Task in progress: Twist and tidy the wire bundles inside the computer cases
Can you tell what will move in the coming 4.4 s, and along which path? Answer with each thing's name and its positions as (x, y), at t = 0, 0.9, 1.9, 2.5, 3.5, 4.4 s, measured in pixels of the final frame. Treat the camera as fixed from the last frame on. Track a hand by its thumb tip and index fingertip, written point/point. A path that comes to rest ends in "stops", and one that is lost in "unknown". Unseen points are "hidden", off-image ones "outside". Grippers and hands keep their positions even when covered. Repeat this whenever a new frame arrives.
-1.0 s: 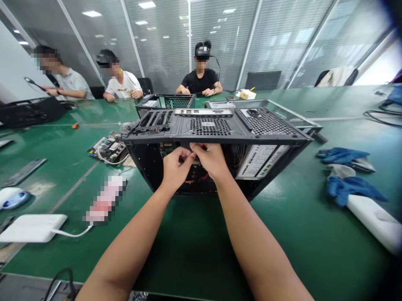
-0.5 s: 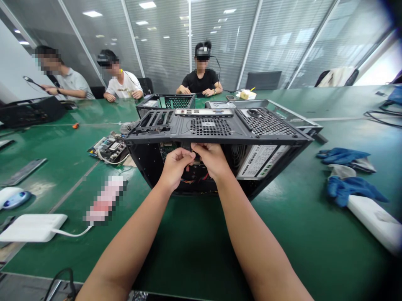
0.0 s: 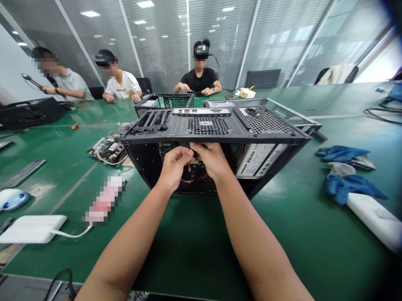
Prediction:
right hand: (189, 143)/(194, 145) (190, 143)/(193, 148) (189, 145)/(191, 151) (190, 144)/(192, 150) (189, 140)/(186, 134) (188, 139)/(187, 134)

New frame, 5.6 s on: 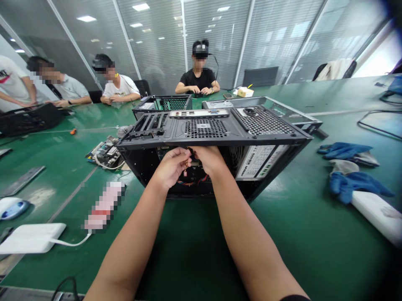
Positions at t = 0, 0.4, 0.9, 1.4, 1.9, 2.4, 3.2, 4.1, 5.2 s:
red, orange and black wire bundle: (185, 172) (184, 170) (186, 170) (184, 170) (183, 170) (185, 170) (178, 170) hidden (189, 161)
left hand: (192, 153)/(188, 155) (193, 152)/(188, 153) (191, 154)/(186, 154) (190, 150)/(189, 152) (190, 149)/(186, 150) (189, 147)/(186, 150) (173, 150)/(179, 146) (198, 169)/(201, 171) (198, 191)/(197, 193)
right hand: (188, 142)/(187, 141) (185, 140)/(185, 132) (186, 141)/(185, 138) (187, 139)/(185, 133) (186, 139)/(186, 133) unknown

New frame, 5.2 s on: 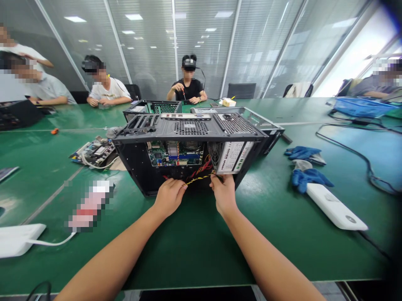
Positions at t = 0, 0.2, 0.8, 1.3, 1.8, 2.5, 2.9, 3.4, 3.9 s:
yellow and black wire bundle: (199, 178) (194, 184) (196, 185) (197, 186) stops
left hand: (186, 186)/(185, 188) (186, 188)/(186, 188) (185, 191)/(187, 188) (185, 190)/(187, 188) (186, 193)/(187, 192) (184, 187)/(183, 192) (186, 196)/(188, 195) (188, 197)/(185, 193) (188, 198)/(184, 192)

